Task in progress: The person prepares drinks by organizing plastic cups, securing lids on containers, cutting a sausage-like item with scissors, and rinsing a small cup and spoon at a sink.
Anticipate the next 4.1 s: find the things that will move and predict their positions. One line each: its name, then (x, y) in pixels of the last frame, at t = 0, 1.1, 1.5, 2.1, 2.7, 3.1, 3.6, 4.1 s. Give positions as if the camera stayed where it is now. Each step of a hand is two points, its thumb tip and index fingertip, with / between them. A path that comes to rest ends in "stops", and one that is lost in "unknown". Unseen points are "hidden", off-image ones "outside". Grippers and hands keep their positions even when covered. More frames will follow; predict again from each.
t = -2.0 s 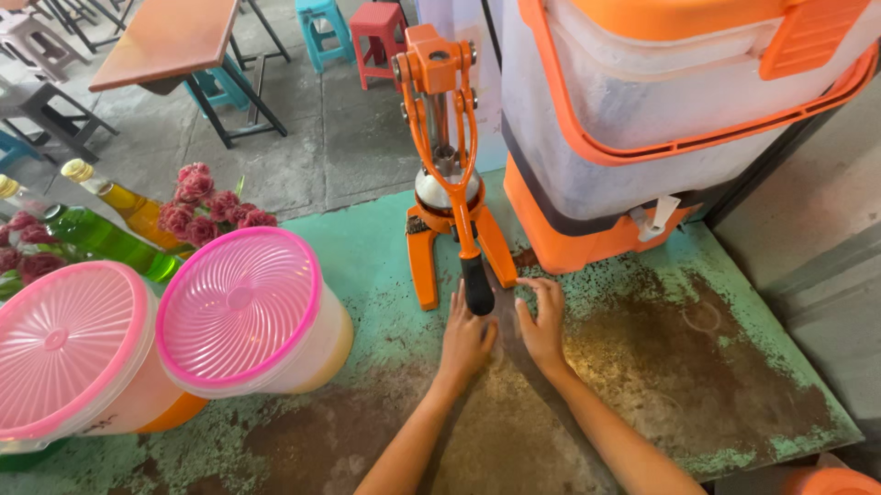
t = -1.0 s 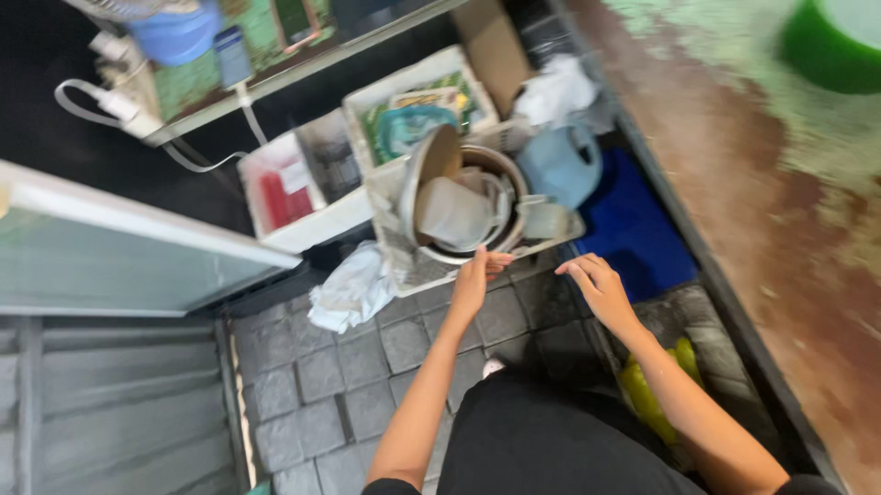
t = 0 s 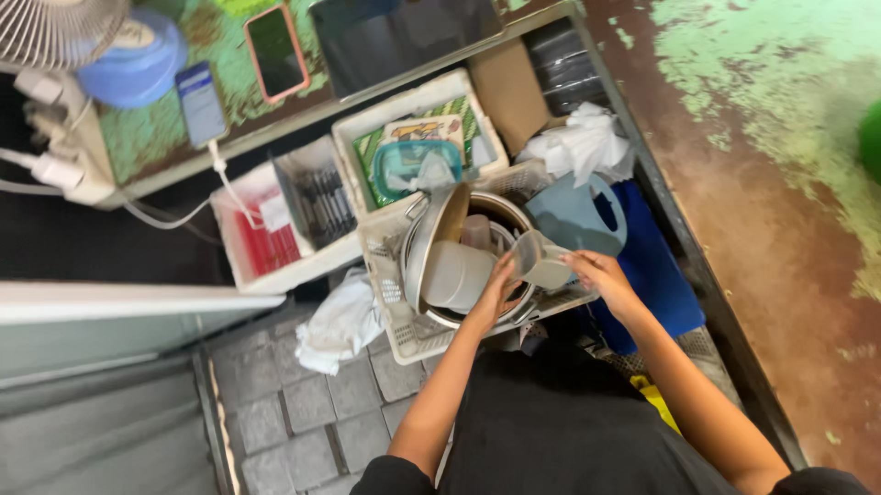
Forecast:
medium clear measuring cup: hidden hidden (492, 264) (492, 264) (492, 264) (497, 245) (504, 222) (485, 215)
small clear measuring cup: (542, 261) (560, 274) (561, 273) (560, 275) (556, 255) (558, 251) (561, 255) (505, 279)
large translucent plastic jug: (460, 276) (453, 273) (451, 267) (445, 266) (457, 271) stops
round metal pot lid: (438, 245) (411, 231) stops
left hand: (512, 265)/(510, 253) (453, 276)/(417, 240) (437, 249)/(422, 234) (437, 254)/(406, 239) (475, 261)/(477, 240) (500, 275)/(504, 257) (492, 219)/(494, 213) (468, 218)/(472, 208)
right hand: (571, 260)/(565, 266) (576, 274)/(577, 273) (563, 280)/(584, 272) (558, 292)/(572, 275) (560, 270)/(560, 263) (565, 272)/(563, 267) (590, 269)/(587, 264) (531, 276)/(528, 277)

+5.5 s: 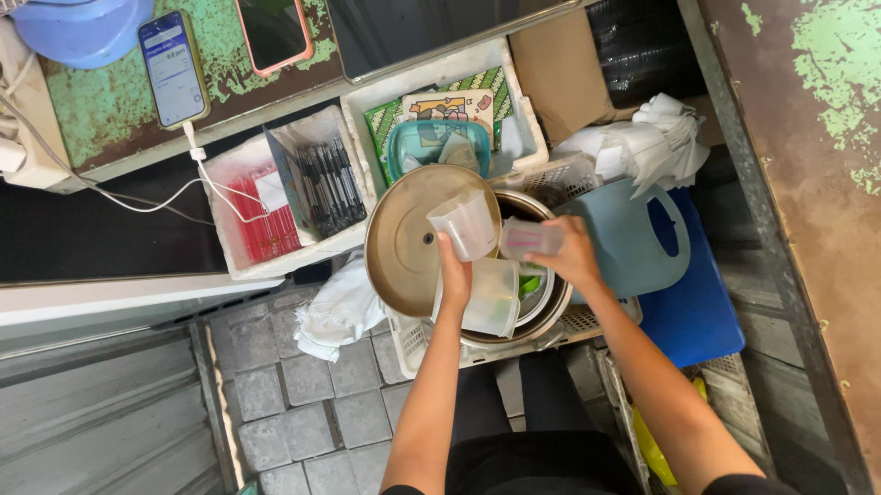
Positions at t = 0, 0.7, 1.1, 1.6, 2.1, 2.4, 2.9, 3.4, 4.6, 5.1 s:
medium clear measuring cup: (465, 224) (513, 278) (629, 375) outside outside outside outside outside outside outside
small measuring cup with pink markings: (531, 241) (587, 282) (748, 457) outside outside outside outside outside outside outside
left hand: (438, 236)/(453, 217) (495, 308)/(500, 254) (601, 440)/(632, 330) outside outside outside outside outside outside outside
right hand: (529, 260)/(549, 225) (586, 324)/(582, 267) (676, 437)/(748, 396) outside outside outside outside outside outside outside

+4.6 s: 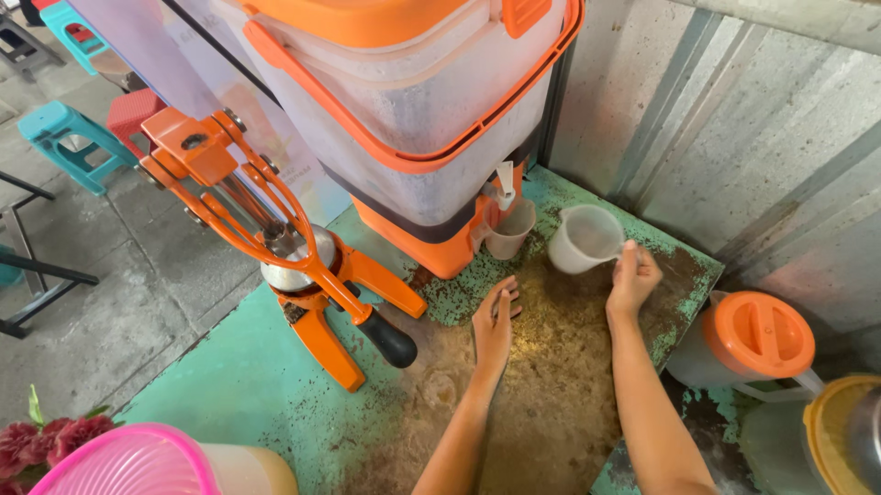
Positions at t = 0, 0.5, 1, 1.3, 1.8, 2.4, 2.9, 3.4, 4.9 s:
clear pitcher with orange lid: (743, 344) (743, 344) (743, 344) (743, 344) (743, 344) (743, 344) (743, 344) (734, 353) (542, 350)
medium clear measuring cup: (585, 239) (582, 184) (576, 178) stops
left hand: (506, 292)/(512, 278) (490, 291)/(503, 276) (488, 290)/(499, 277) (485, 290)/(495, 276) (523, 313)/(513, 283) (516, 330)/(488, 304) (520, 387)/(492, 354) (521, 434)/(490, 394) (563, 427)/(481, 307)
right hand: (632, 245)/(622, 264) (605, 187)/(618, 189) (593, 184)/(612, 183) (598, 182)/(622, 178) (533, 304)/(541, 267) (546, 298)/(554, 261) (551, 374)/(549, 333) (714, 369)/(793, 333) (599, 259)/(571, 264)

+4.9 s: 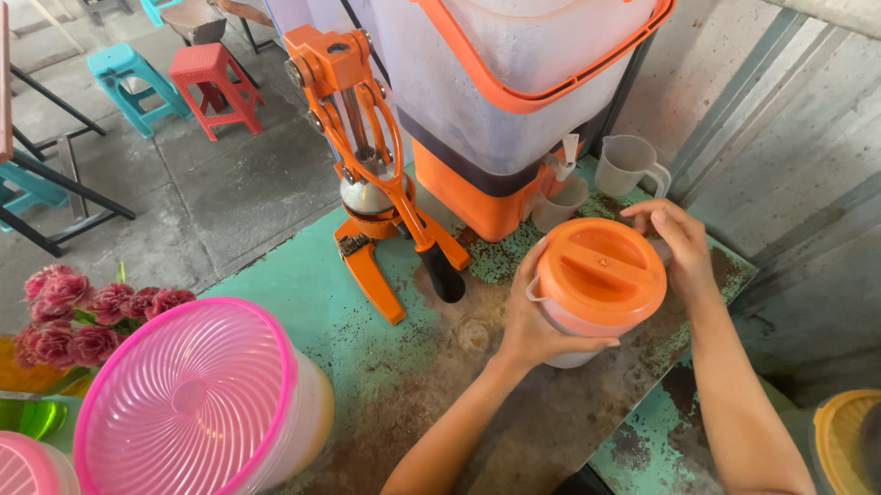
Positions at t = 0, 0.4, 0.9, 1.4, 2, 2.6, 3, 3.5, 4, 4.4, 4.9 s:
clear pitcher with orange lid: (592, 289) (573, 269) (564, 266) (558, 273) (548, 280) (556, 276) (558, 270) (552, 263) (575, 274) stops
left hand: (610, 346)/(545, 239) (595, 321)/(536, 217) (567, 317)/(532, 201) (542, 313)/(522, 200) (549, 340)/(500, 213) (572, 325)/(510, 228) (593, 306)/(501, 237) (608, 284)/(499, 249) (572, 332)/(540, 217) (580, 330)/(536, 231) (585, 330)/(526, 241)
right hand: (660, 212)/(630, 217) (557, 243)/(573, 223) (565, 257)/(566, 226) (589, 263)/(555, 234) (562, 280)/(548, 250) (550, 277)/(554, 249) (547, 269)/(547, 239) (536, 245)/(564, 232) (563, 259)/(570, 236) (565, 273)/(567, 243) (570, 277)/(562, 255)

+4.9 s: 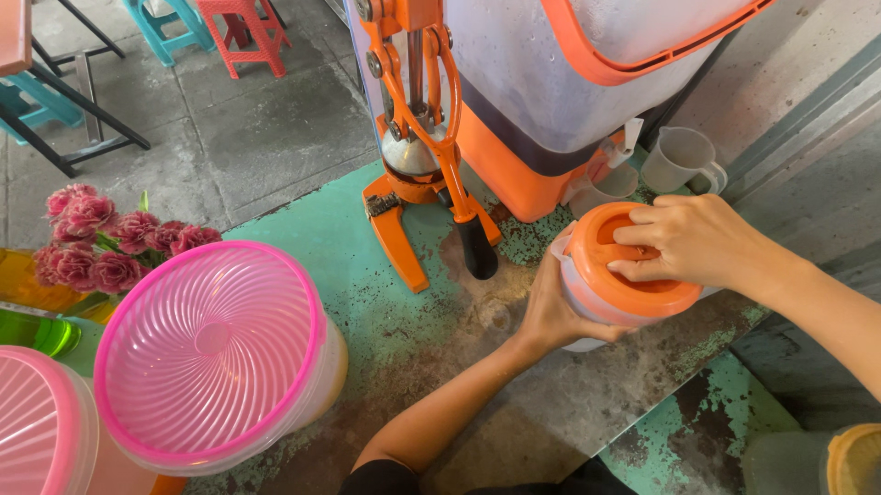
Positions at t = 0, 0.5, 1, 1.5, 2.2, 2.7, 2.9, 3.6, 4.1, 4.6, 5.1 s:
clear pitcher with orange lid: (622, 275) (627, 273) (633, 290) (638, 284) (631, 286) (631, 293) (628, 293) (621, 295) (649, 279) (647, 284) (627, 297)
left hand: (629, 330)/(579, 228) (642, 339)/(602, 225) (650, 351)/(609, 241) (667, 342)/(592, 244) (657, 353)/(597, 230) (658, 347)/(594, 234) (654, 341)/(587, 235) (636, 347)/(588, 236) (633, 378)/(594, 262) (630, 324)/(594, 241) (614, 313)/(578, 237)
right hand: (621, 272)/(615, 248) (631, 272)/(642, 242) (635, 285)/(645, 267) (653, 286)/(651, 258) (638, 281)/(645, 248) (635, 279)/(653, 252) (631, 272)/(648, 249) (617, 280)/(639, 257) (656, 230)/(694, 240) (668, 233)/(701, 249) (636, 287)/(653, 257)

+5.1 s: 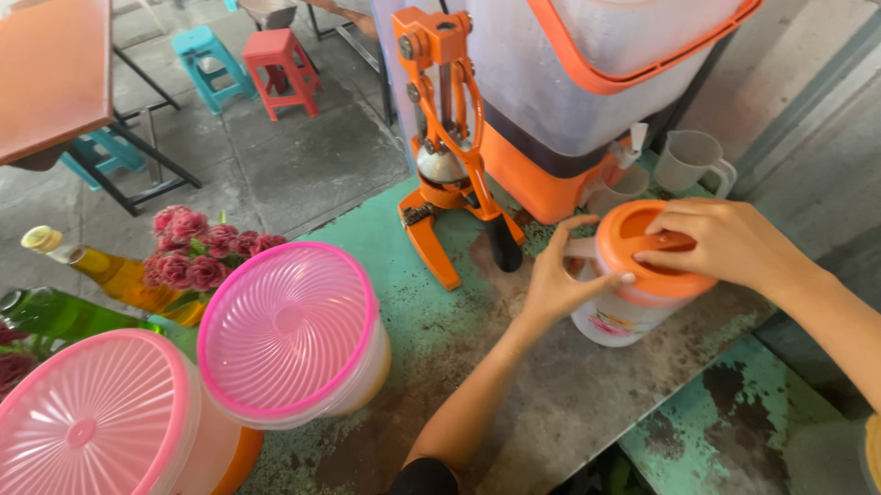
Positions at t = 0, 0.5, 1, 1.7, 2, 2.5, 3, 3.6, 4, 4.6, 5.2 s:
clear pitcher with orange lid: (640, 271) (646, 282) (646, 282) (646, 269) (638, 259) (613, 257) (593, 234) (577, 260) hidden hidden hidden
left hand: (626, 280)/(593, 221) (632, 261)/(610, 233) (618, 249)/(610, 230) (648, 301)/(595, 208) (610, 292)/(572, 214) (604, 306)/(561, 216) (579, 284)/(544, 199) (454, 417)/(447, 381) outside/(384, 487) outside outside
right hand: (647, 262)/(661, 236) (645, 264)/(676, 246) (701, 226)/(676, 229) (703, 292)/(677, 248) (650, 284)/(642, 253) (590, 283)/(593, 253) (558, 256)/(568, 231) (446, 426)/(421, 417) outside outside outside

